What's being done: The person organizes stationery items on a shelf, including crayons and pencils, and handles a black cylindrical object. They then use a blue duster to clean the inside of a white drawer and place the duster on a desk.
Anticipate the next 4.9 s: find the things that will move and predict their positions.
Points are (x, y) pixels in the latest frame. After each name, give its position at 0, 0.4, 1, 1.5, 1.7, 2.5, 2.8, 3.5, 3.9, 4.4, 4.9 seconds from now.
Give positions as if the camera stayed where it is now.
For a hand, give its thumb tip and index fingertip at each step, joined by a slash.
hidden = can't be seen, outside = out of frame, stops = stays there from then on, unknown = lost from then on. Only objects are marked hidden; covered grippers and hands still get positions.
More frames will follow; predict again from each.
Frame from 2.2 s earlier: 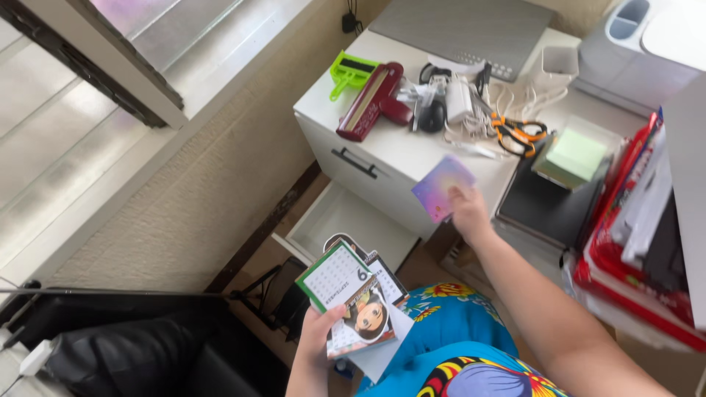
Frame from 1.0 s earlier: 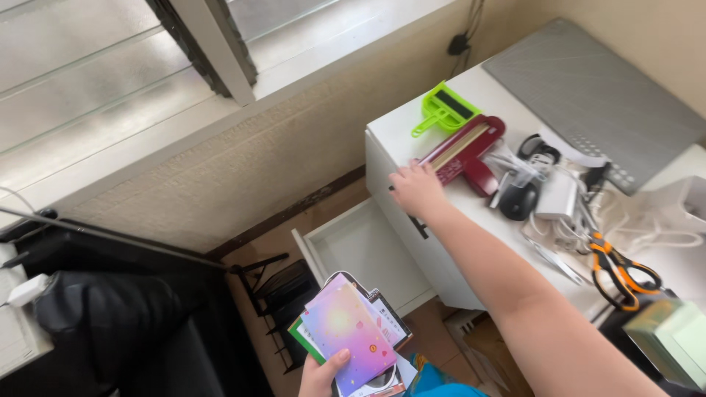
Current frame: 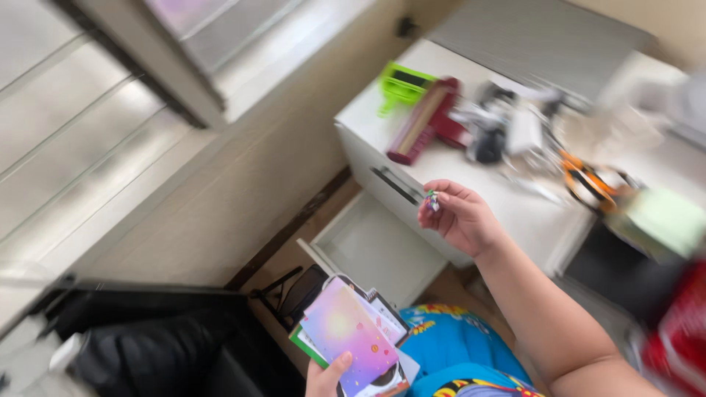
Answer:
iridescent pink-purple notepad: (349, 336) (429, 394) outside outside outside outside stops
stack of cartoon mini calendars: (359, 344) (418, 395) outside outside outside outside stops
small purple-green pencil topper: (434, 202) outside outside outside outside hidden hidden outside outside hidden hidden
white card with QR code: (406, 367) outside outside outside outside outside outside outside hidden hidden hidden
left hand: (351, 361)/(346, 331) outside/(427, 387) outside outside outside unknown
right hand: (437, 202)/(426, 196) outside outside outside outside unknown

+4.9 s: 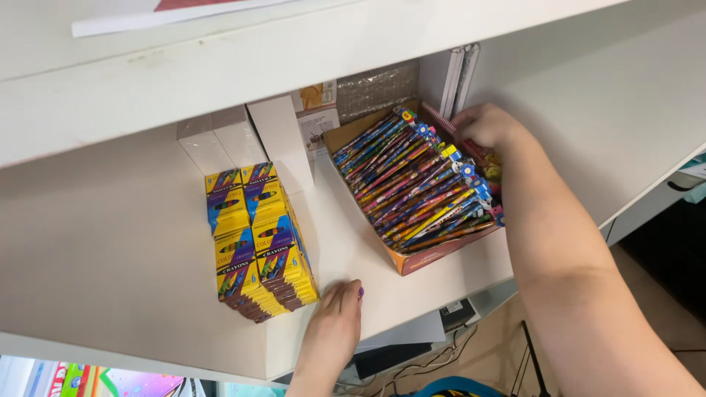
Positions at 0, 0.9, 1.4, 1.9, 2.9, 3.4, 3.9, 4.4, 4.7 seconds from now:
small purple-green pencil topper: (361, 292) (364, 296) (360, 298) (356, 297) (361, 293) (362, 293) (367, 297) (383, 318) (383, 317)
yellow pencil: hidden hidden hidden (486, 122) hidden hidden hidden (397, 290) (399, 287)
red-and-white striped pencil: (441, 121) hidden hidden (473, 109) (456, 114) (448, 116) (461, 141) (474, 124) hidden
left hand: (359, 307)/(357, 289) (363, 310)/(361, 292) (359, 309)/(357, 291) (358, 307)/(355, 290) (360, 307)/(358, 288) (361, 309)/(360, 290) (365, 310)/(365, 294) (381, 331)/(385, 317) (379, 324)/(381, 312)
right hand: (457, 144)/(451, 136) (452, 160)/(461, 166) (477, 142)/(476, 146) (479, 130)/(477, 136) (466, 148)/(456, 141) (466, 153)/(457, 151) (479, 177)/(471, 175) (482, 170)/(495, 162) (478, 149)/(485, 148)

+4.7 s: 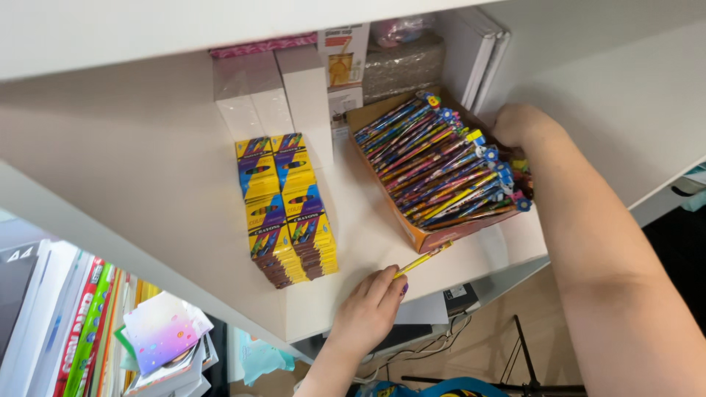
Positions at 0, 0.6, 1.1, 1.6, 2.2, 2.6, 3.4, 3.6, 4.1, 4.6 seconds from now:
small purple-green pencil topper: (404, 288) (402, 285) (401, 290) (408, 295) (395, 303) hidden hidden hidden hidden hidden
yellow pencil: (421, 260) (421, 254) (419, 258) (429, 264) (388, 251) (361, 261) outside outside outside outside
left hand: (400, 294)/(403, 283) (396, 296)/(400, 283) (399, 303)/(402, 287) (406, 304)/(407, 293) (397, 320)/(395, 296) (369, 320)/(378, 307) outside outside outside outside
right hand: (502, 135)/(508, 136) (543, 172)/(525, 151) (509, 123)/(511, 120) (486, 129)/(485, 155) (435, 294)/(428, 276) (377, 314)/(376, 298) outside outside outside outside

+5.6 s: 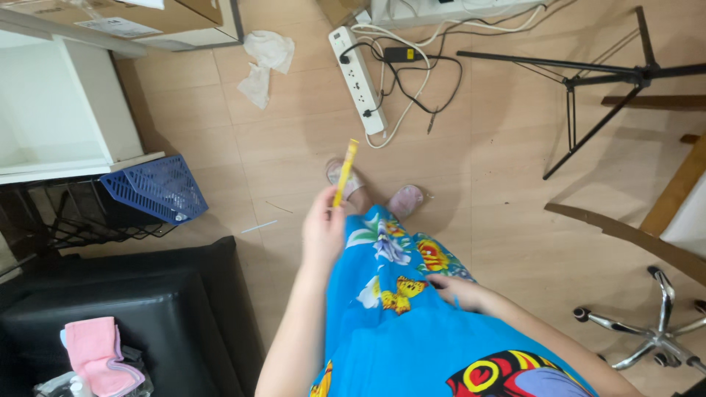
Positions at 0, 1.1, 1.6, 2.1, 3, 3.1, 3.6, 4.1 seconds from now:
small purple-green pencil topper: hidden (301, 250) (301, 250) (303, 252) (318, 262) (336, 268) (328, 166) outside
yellow pencil: (345, 173) (521, 186) (467, 194) (390, 207) (382, 258) (397, 275) (389, 230) outside
left hand: (338, 214)/(340, 193) (506, 228)/(495, 212) (376, 267)/(372, 261) (307, 248)/(298, 244) (320, 284)/(310, 287) (329, 297)/(326, 304) (299, 202)/(297, 173) outside
right hand: (426, 296)/(418, 288) (520, 199)/(522, 202) (468, 214)/(463, 209) (394, 221)/(390, 219) (424, 280)/(403, 262) (442, 301)/(419, 280) (448, 272)/(424, 258) (536, 156)/(513, 89)

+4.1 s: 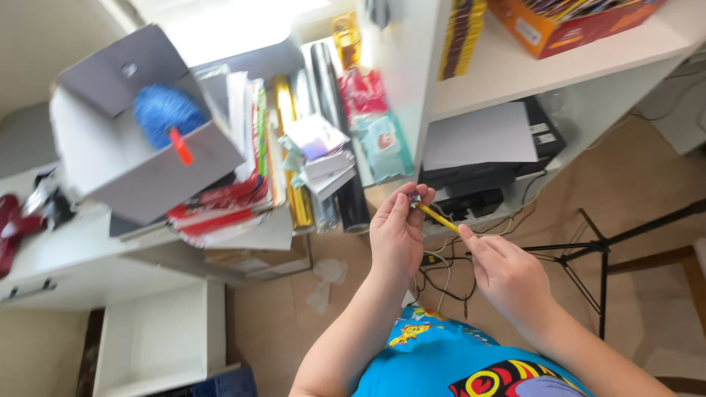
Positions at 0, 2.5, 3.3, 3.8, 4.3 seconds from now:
iridescent pink-purple notepad: (316, 137) (316, 137) (307, 136) (365, 98) (346, 92)
stack of cartoon mini calendars: (325, 168) (325, 168) (324, 166) (323, 164) (307, 143)
pink cartoon bookmark packets: hidden hidden hidden (300, 133) (313, 107)
left hand: (403, 202)/(412, 191) (305, 154)/(297, 157) (308, 139)/(282, 132) (300, 148)/(282, 143) (289, 120)/(280, 115)
right hand: (480, 254)/(460, 235) (476, 99)/(473, 94) (313, 146)/(319, 140) (367, 105)/(376, 92) (315, 105)/(318, 101)

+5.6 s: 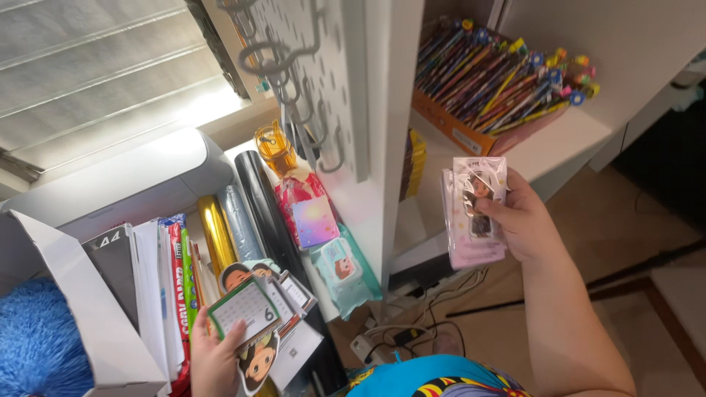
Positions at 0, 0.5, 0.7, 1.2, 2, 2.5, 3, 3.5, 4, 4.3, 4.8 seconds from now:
stack of cartoon mini calendars: (252, 322) (459, 306) (480, 238) (520, 156) (524, 199) (496, 192) (509, 209) (437, 85) (381, 84) hidden hidden
pink cartoon bookmark packets: (477, 212) (444, 191) stops
left hand: (242, 328)/(210, 315) (444, 317)/(417, 261) (471, 244)/(455, 220) (479, 193)/(465, 191) (505, 201)/(490, 193) (516, 236)/(465, 190) (512, 206)/(492, 198) (506, 263)/(486, 233) outside/(326, 395) outside/(280, 385) (286, 322)/(254, 315)
right hand: (473, 211)/(474, 179) (451, 201)/(450, 168) (551, 240)/(539, 172) (551, 188)/(540, 165) (497, 197)/(481, 185) (531, 196)/(505, 170) (525, 220)/(521, 204) (449, 115)/(450, 98) (380, 112)/(384, 103) (417, 93)/(394, 89) (444, 250)/(438, 245)

